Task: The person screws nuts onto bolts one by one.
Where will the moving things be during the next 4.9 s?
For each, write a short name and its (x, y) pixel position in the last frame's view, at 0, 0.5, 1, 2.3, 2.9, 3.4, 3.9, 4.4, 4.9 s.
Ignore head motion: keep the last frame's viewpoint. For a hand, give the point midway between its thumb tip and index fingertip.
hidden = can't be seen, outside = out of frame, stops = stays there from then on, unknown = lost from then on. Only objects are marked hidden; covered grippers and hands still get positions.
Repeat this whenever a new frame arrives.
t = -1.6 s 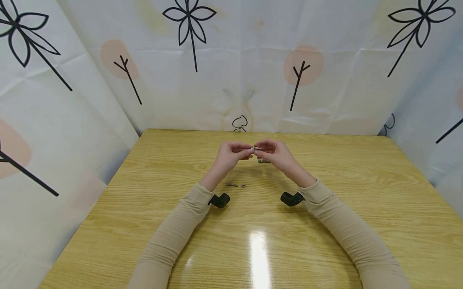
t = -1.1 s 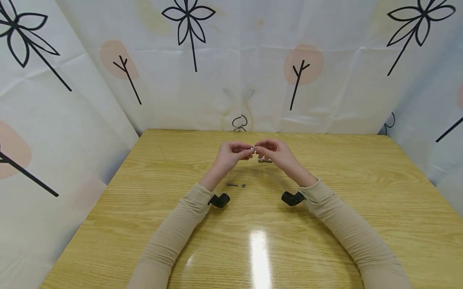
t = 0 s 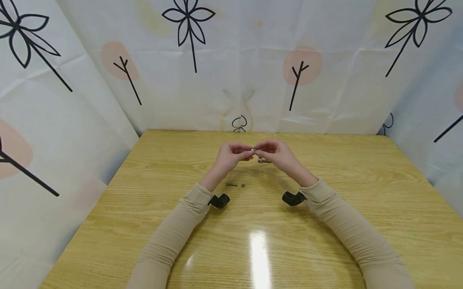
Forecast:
medium silver bolt: (255, 149) (255, 151) (254, 152) (255, 151) (256, 151) (264, 161) (264, 165) stops
silver hex nut: (254, 149) (254, 151) (254, 152) (254, 151) (253, 151) (261, 161) (261, 165) stops
left hand: (252, 151) (253, 151) (253, 152) (252, 151) (252, 151) (259, 161) (259, 164) stops
right hand: (254, 150) (253, 151) (253, 152) (253, 152) (256, 153) (268, 160) (268, 165) stops

